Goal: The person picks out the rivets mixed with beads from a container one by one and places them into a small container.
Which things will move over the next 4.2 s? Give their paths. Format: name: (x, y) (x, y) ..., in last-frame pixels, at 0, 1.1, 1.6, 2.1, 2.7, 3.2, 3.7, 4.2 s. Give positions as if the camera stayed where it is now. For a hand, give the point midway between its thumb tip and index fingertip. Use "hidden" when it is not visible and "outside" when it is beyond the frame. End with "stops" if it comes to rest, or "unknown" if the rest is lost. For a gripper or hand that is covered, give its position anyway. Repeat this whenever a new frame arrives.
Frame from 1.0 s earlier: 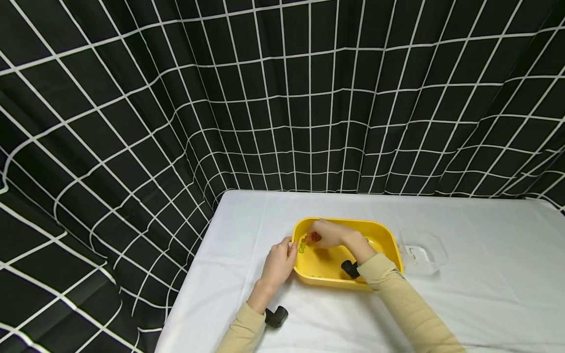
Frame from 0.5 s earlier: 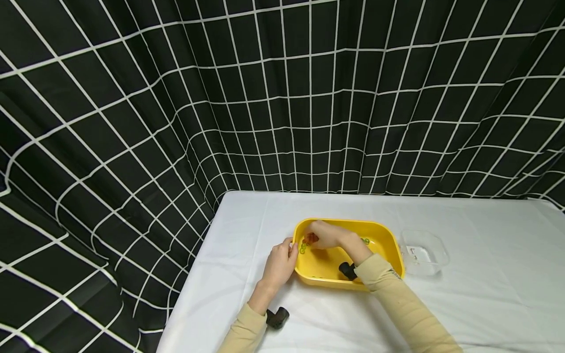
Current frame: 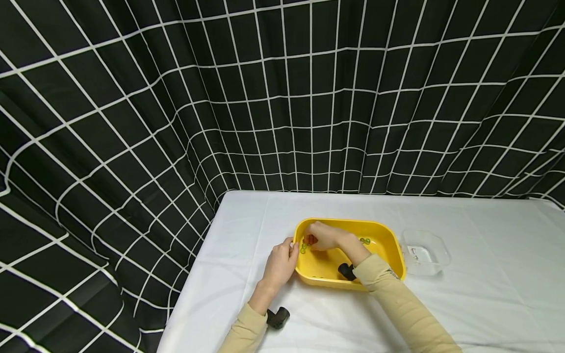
small metal rivet: hidden hidden hidden hidden (327, 243) (335, 242) (345, 241) (359, 241)
right hand: (316, 246) (320, 248) (321, 251) (326, 249) (337, 247) (346, 246) (356, 244) (368, 243)

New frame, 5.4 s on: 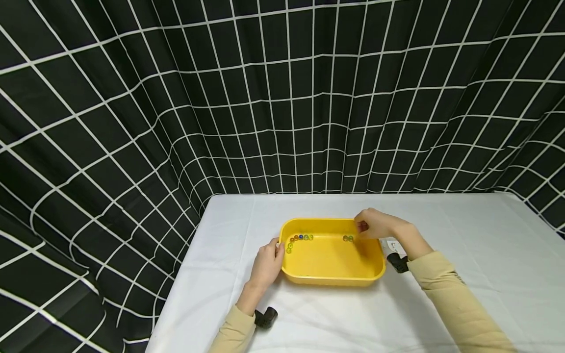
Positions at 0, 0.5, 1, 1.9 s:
small metal rivet: (359, 233) (368, 231) (375, 231) (387, 233)
right hand: (367, 235) (376, 233) (385, 233) (394, 236)

